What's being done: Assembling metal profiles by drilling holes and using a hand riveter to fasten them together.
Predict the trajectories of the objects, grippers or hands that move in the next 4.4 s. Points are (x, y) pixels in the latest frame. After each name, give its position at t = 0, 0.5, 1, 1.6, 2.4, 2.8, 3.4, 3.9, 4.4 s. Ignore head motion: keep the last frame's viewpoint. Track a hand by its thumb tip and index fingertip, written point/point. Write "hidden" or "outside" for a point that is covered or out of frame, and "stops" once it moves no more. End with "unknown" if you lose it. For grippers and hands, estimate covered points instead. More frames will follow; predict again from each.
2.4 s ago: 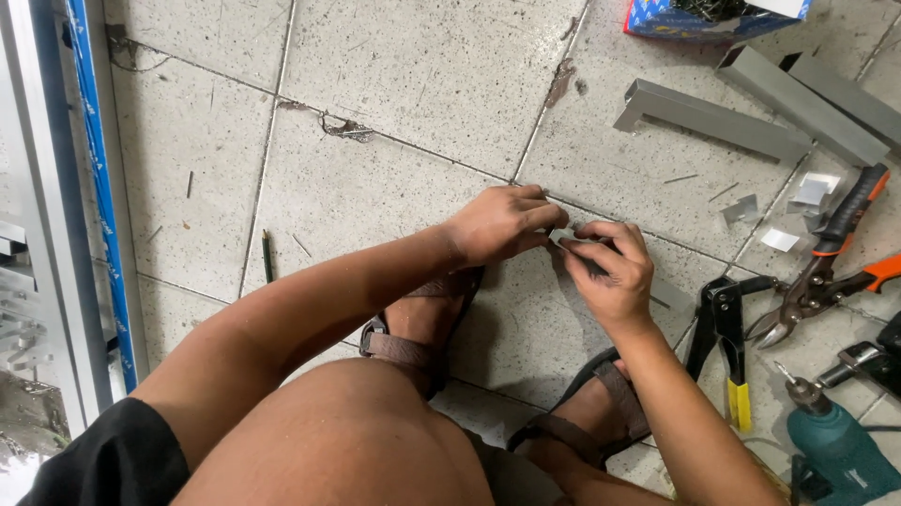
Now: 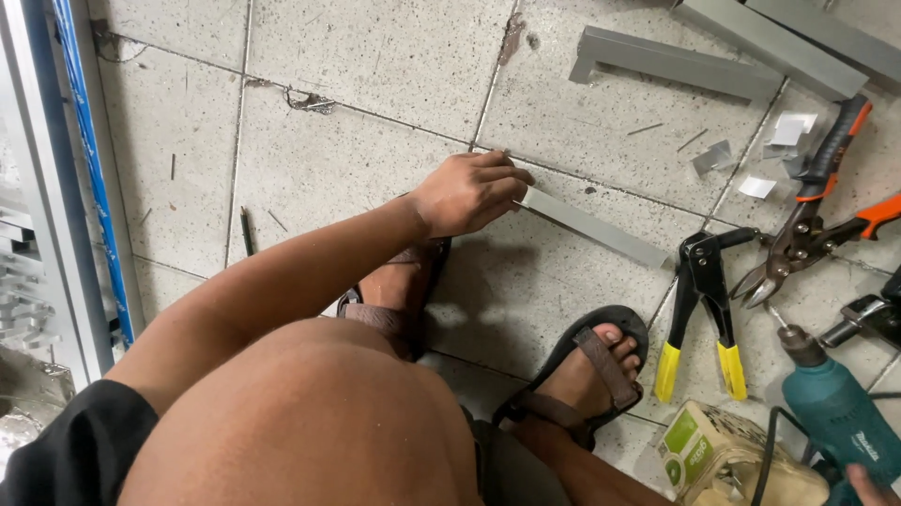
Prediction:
teal electric drill: hidden hidden hidden (625, 305) (602, 299) (587, 292) (537, 250) (550, 249) (545, 242)
short gray aluminum profile: (594, 229) (591, 228) (561, 215) (572, 223) (568, 227) (566, 227) hidden hidden hidden
left hand: (526, 203)/(516, 199) (526, 197)/(517, 197) (515, 199)/(513, 197) (510, 214)/(512, 202) (508, 214)/(511, 206) (510, 213)/(509, 204) (510, 218)/(505, 209) (511, 212)/(513, 205) (509, 211)/(513, 207)

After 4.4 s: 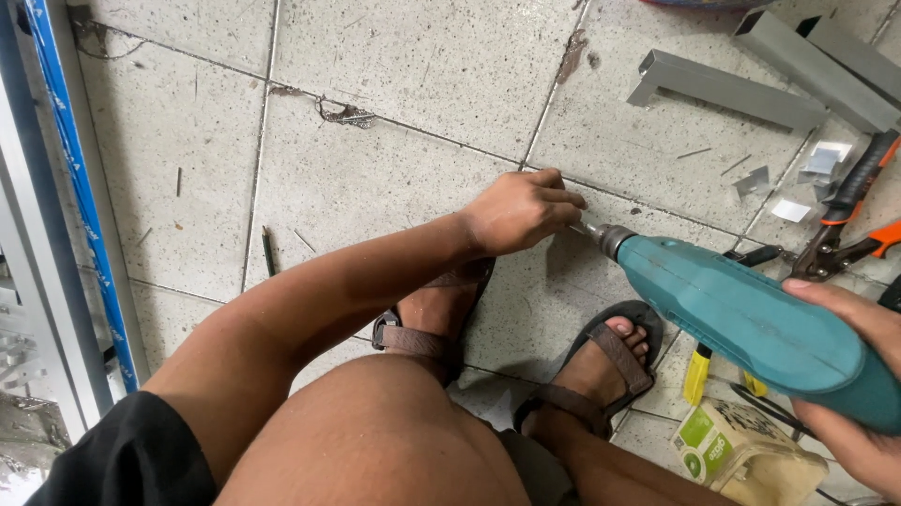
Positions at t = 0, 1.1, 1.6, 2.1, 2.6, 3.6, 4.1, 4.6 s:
left hand: (570, 224)/(572, 219) (550, 228)/(577, 201) (563, 228)/(566, 218) (574, 218)/(564, 222) (574, 213)/(567, 217) (569, 219)/(564, 223) (571, 218)/(563, 222) (568, 225)/(572, 217)
right hand: (802, 395)/(808, 284) (812, 398)/(807, 280) (806, 397)/(787, 279) stops

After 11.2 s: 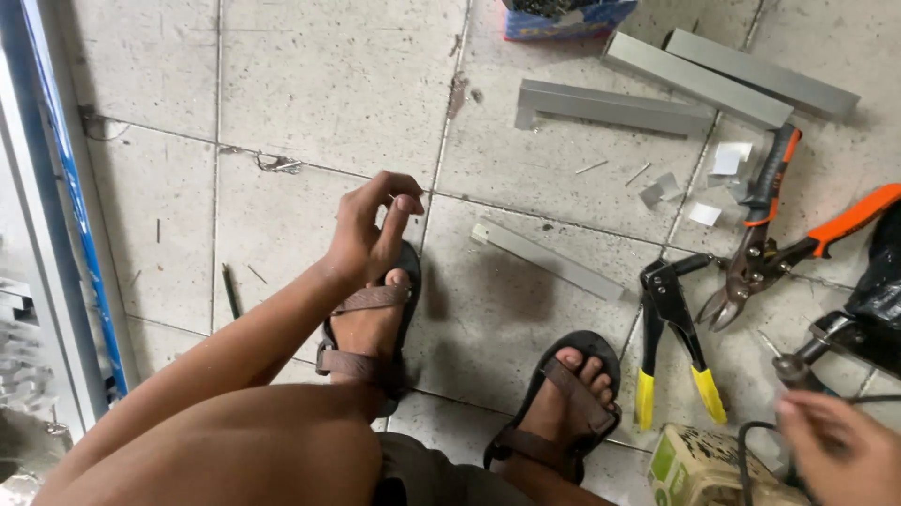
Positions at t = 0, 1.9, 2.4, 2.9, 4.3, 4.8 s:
teal electric drill: (824, 410) hidden (832, 437) stops
black hand riveter with yellow grips: (670, 326) hidden hidden (496, 186) (598, 282) (605, 323)
small metal bracket: (481, 232) (481, 232) (481, 232) (481, 232) (481, 232) (492, 216)
right hand: (786, 418)/(791, 398) outside (525, 229)/(534, 167) (537, 312)/(580, 152) (607, 364)/(631, 337) (602, 355)/(582, 380)

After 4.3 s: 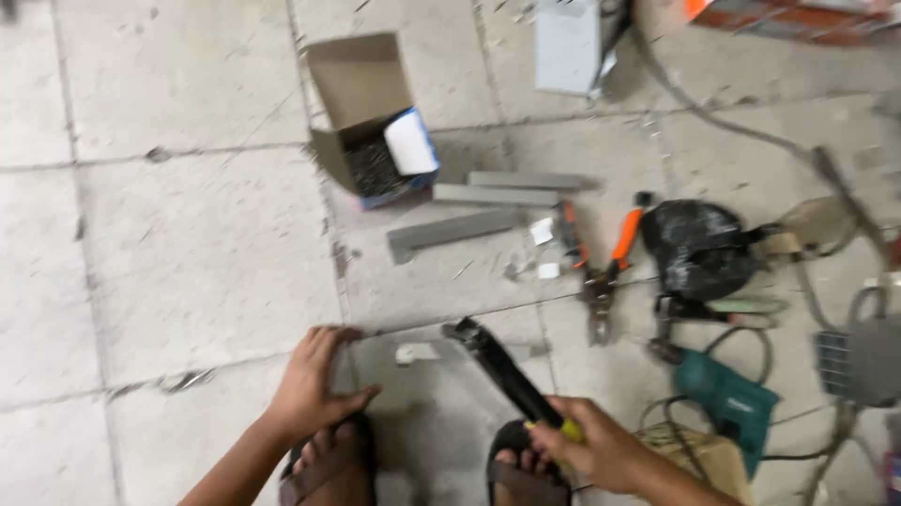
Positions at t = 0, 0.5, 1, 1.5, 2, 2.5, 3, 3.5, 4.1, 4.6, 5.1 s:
black hand riveter with yellow grips: (510, 379) (497, 407) (491, 410) (485, 405) (453, 382) (458, 381) (462, 383) (457, 380) (456, 391) (458, 388) (451, 391)
short gray aluminum profile: (465, 351) (396, 367) (387, 371) (378, 371) (432, 344) (470, 361) (501, 375) (469, 396) stops
small metal bracket: (411, 353) (405, 372) (408, 376) hidden hidden hidden hidden hidden hidden (388, 363) (388, 363)
left hand: (372, 392)/(360, 336) (409, 393)/(406, 348) (410, 391)/(407, 362) (405, 386)/(404, 361) (398, 373)/(392, 360) (399, 373)/(395, 359) (401, 375)/(386, 370) (412, 366)/(443, 372) (383, 344)/(433, 364) (397, 334)/(440, 360) (406, 329)/(439, 358)
right hand: (546, 439)/(550, 407) (539, 434)/(539, 467) (528, 439)/(533, 469) (524, 439)/(535, 438) (485, 410)/(515, 428) (490, 406)/(511, 408) (495, 402)/(520, 406) (485, 409)/(523, 417) (526, 437)/(538, 434) (528, 428)/(526, 428) (490, 426)/(489, 428)

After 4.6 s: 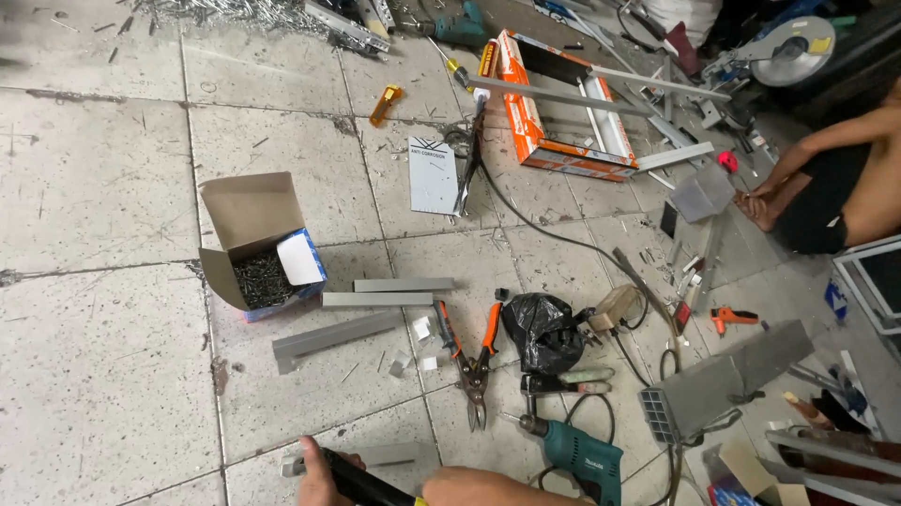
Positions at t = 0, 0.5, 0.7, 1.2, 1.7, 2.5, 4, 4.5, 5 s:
black hand riveter with yellow grips: (366, 485) (359, 492) (355, 495) (354, 501) (363, 503) (485, 480) (462, 430) stops
short gray aluminum profile: (363, 455) (363, 455) (363, 455) (363, 455) (363, 455) (363, 455) (344, 473) (326, 460) (332, 474)
small metal bracket: (293, 462) (293, 462) (293, 462) (293, 462) (293, 462) (293, 462) (321, 487) (318, 487) (329, 467)
left hand: (297, 437)/(346, 460) (307, 428)/(344, 456) (302, 433)/(343, 456) (265, 463)/(331, 479) (274, 463)/(336, 475) (455, 445)/(454, 460) (323, 494)/(319, 476) (315, 498)/(312, 481) (330, 481)/(322, 455)
right hand: outside outside outside outside outside outside (360, 487)/(351, 466) (357, 487)/(351, 464) (371, 475)/(367, 452)

